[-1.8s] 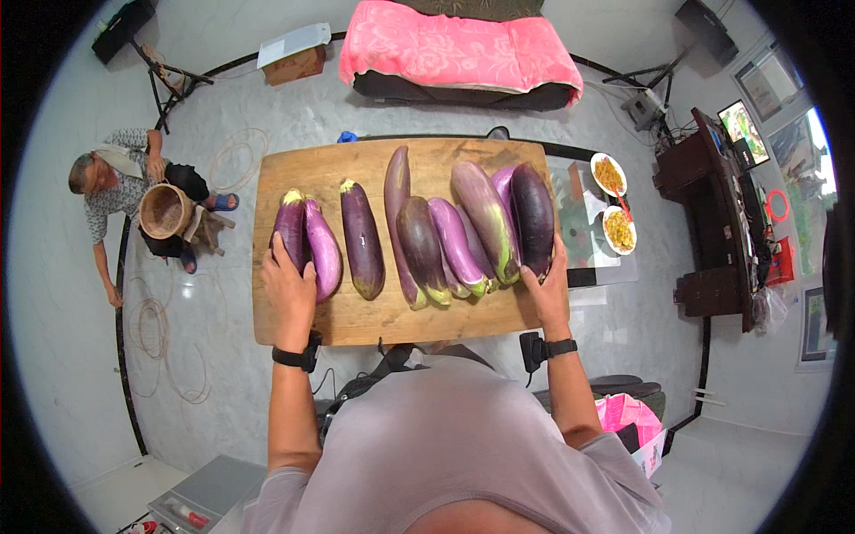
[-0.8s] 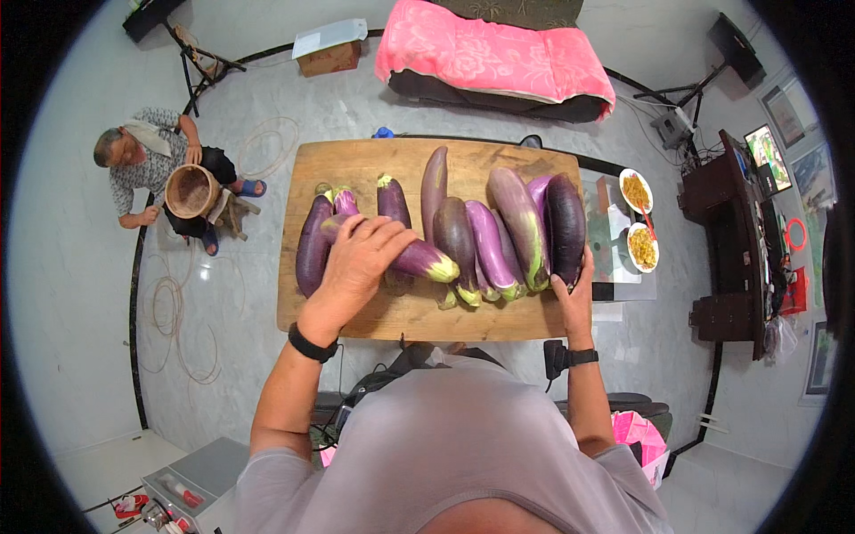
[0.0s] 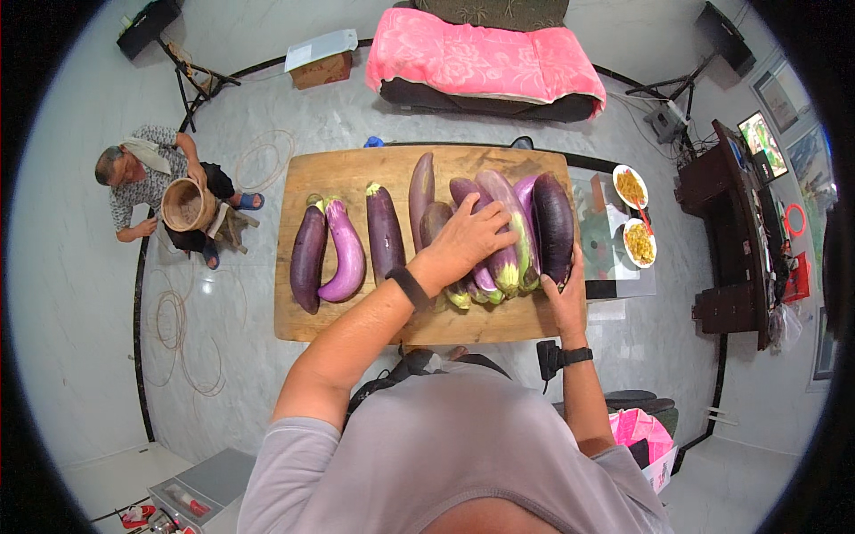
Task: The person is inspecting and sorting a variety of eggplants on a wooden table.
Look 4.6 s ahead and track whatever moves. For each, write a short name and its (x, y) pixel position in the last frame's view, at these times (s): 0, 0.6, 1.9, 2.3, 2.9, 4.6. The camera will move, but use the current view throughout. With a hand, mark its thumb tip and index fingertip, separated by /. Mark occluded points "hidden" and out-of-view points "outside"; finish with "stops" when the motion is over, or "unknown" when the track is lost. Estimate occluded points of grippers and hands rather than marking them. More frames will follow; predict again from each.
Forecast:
dusky purple eggplant with olive tip: (385, 240) (387, 238) (394, 249) stops
left hand: (496, 242)/(514, 236) (398, 226)/(376, 194) (406, 269)/(416, 267) (402, 259)/(383, 230) (401, 253)/(373, 227) (359, 276)/(370, 256)

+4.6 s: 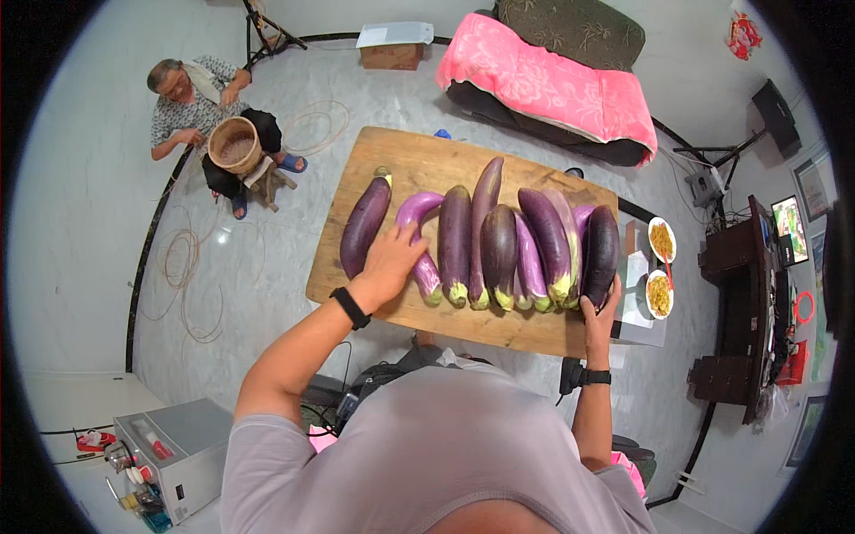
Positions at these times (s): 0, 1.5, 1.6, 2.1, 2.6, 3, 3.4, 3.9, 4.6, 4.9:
deep purple tapered eggplant: (363, 224) (431, 239) (430, 238) (434, 231) stops
large near-black eggplant: (600, 258) (600, 258) (600, 258) (600, 258) (600, 258) (601, 254) (607, 233) (418, 307) (337, 207) (356, 205)
left hand: (405, 257)/(422, 241) (432, 231)/(451, 227) (433, 231)/(455, 227) (402, 233)/(401, 199) (380, 271)/(372, 237) (383, 276)/(370, 241) (365, 253)/(370, 239) (409, 337)/(417, 284) (386, 230)/(364, 226) (404, 223)/(379, 214)

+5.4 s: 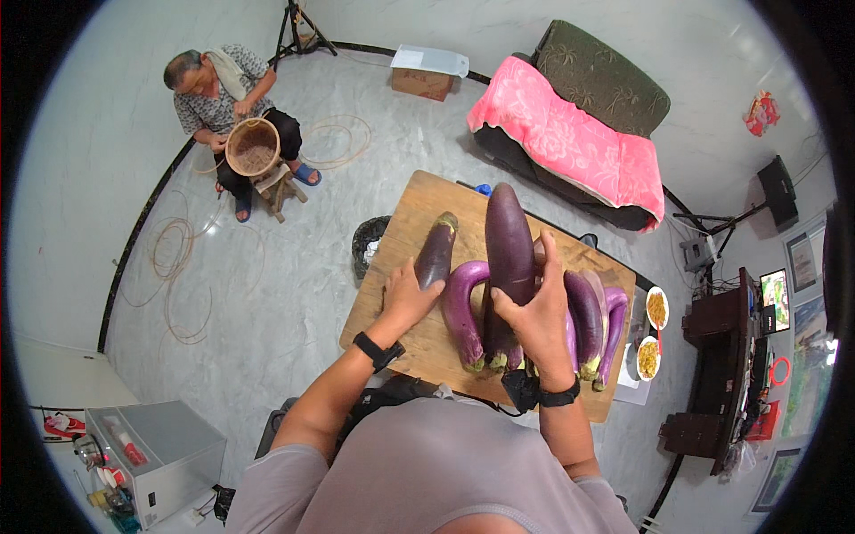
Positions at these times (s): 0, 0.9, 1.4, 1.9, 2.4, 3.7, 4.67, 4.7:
deep purple tapered eggplant: (510, 263) (436, 262) (451, 265) (460, 268) (474, 289) stops
curved bright violet eggplant: (457, 306) (461, 293) (502, 292) (510, 297) (493, 266) (456, 278) stops
dusky purple eggplant with olive tip: (503, 310) (503, 310) (503, 310) (503, 310) (503, 310) (503, 308) (519, 330) (521, 333)
left hand: (440, 282)/(410, 258) (449, 297)/(413, 250) (452, 304)/(434, 253) (460, 305)/(452, 267) (456, 288)/(428, 248) (437, 297)/(430, 283) (429, 301)/(425, 285) (429, 302)/(424, 285)
right hand: (501, 292)/(541, 237) (450, 334)/(464, 286) (486, 321)/(521, 276) (498, 328)/(532, 284) (505, 298)/(508, 262) (492, 363)/(513, 323) (541, 333)/(534, 310) (547, 335)/(536, 315)

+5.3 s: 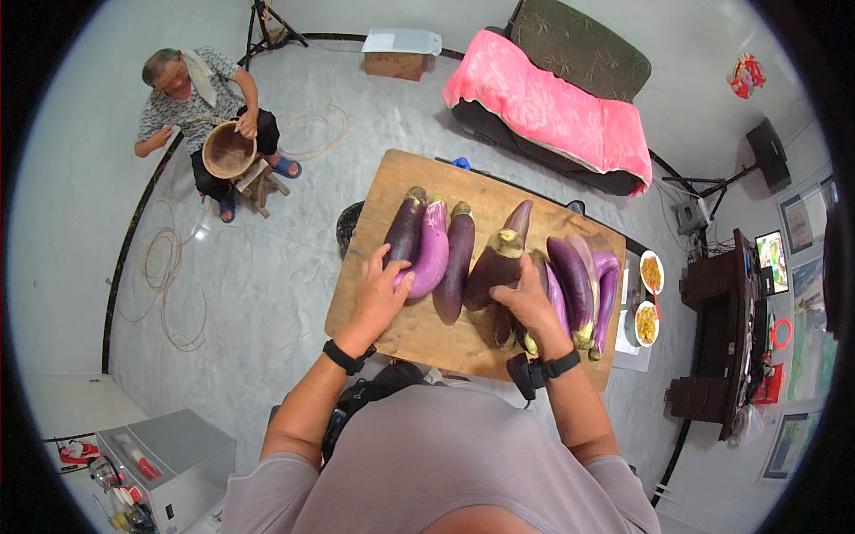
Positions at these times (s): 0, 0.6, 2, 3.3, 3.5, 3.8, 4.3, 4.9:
purple eggplant with green-streaked tip: (576, 286) (576, 286) (576, 286) (574, 277) (571, 278) (577, 269) (462, 262) (435, 246)
dusky purple eggplant with olive tip: (493, 270) (484, 264) (489, 290) stops
plump brownish-purple eggplant: (523, 278) (523, 278) (468, 246) (482, 252) stops
right hand: (493, 288)/(505, 259) (474, 268)/(495, 244) (476, 268)/(460, 253) (554, 287)/(575, 262) (563, 294)/(587, 268) (567, 285)/(600, 254) (481, 259)/(464, 233) (448, 244)/(427, 231)

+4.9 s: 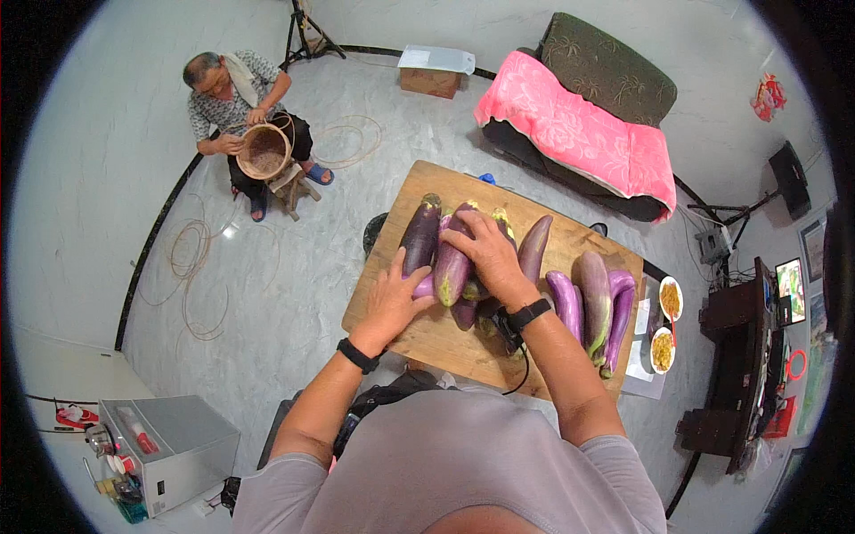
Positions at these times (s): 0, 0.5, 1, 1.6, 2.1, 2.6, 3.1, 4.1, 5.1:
long slender mauve eggplant: (529, 259) (529, 259) (529, 259) (529, 259) (529, 259) (529, 259) (535, 279) (622, 312) (563, 318)
straight bright violet eggplant: (565, 307) (565, 307) (564, 303) (572, 267) (562, 266) (527, 287) (525, 286) (525, 276) (527, 276)
left hand: (431, 303)/(428, 270) (422, 292)/(420, 249) (414, 265)/(402, 225) (410, 252)/(394, 232) (397, 259)/(387, 244) (520, 306)/(506, 283) (521, 328)/(503, 275) (537, 310)/(526, 273) (517, 303)/(519, 288)
right hand: (467, 252)/(447, 238) (473, 257)/(454, 237) (560, 318)/(576, 289) (561, 281)/(589, 255) (552, 278)/(583, 260) (522, 312)/(537, 293) (509, 331)/(530, 300) (617, 334)/(608, 304) (563, 313)/(566, 292)

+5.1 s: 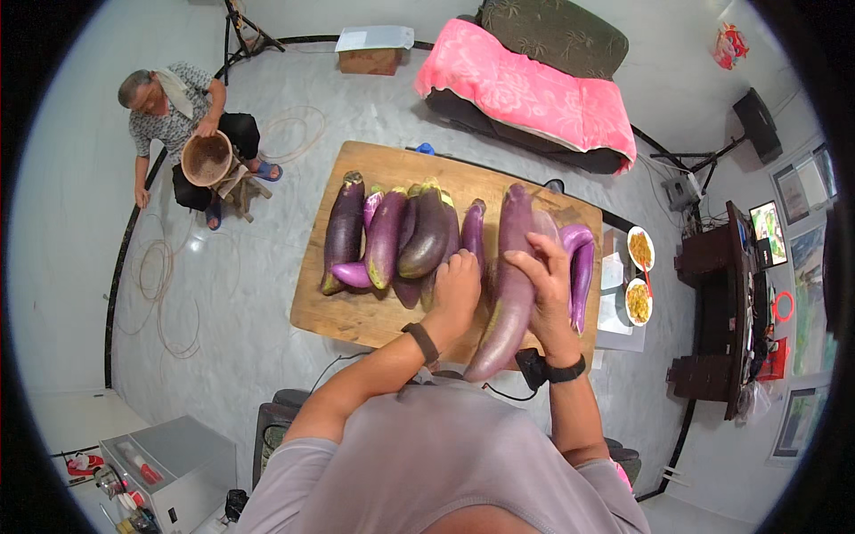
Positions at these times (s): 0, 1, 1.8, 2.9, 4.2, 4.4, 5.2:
long slender mauve eggplant: (513, 283) (469, 253) stops
large pale mauve and green eggplant: (546, 230) (546, 230) (546, 230) (546, 230) (506, 253) (504, 258) (497, 254)
small pale mauve eggplant: hidden (499, 286) (523, 309) (497, 244) hidden hidden hidden
left hand: (468, 272)/(469, 257) (470, 329)/(478, 301) (490, 328)/(511, 281) (463, 334)/(481, 297) (467, 303)/(471, 262) (480, 317)/(495, 270) (489, 328)/(508, 300)
right hand: (513, 278)/(510, 256) (494, 318)/(511, 285) (541, 314)/(549, 287) (494, 234)/(505, 223) (518, 268)/(521, 244) (510, 275)/(512, 256) (516, 288)/(542, 261)

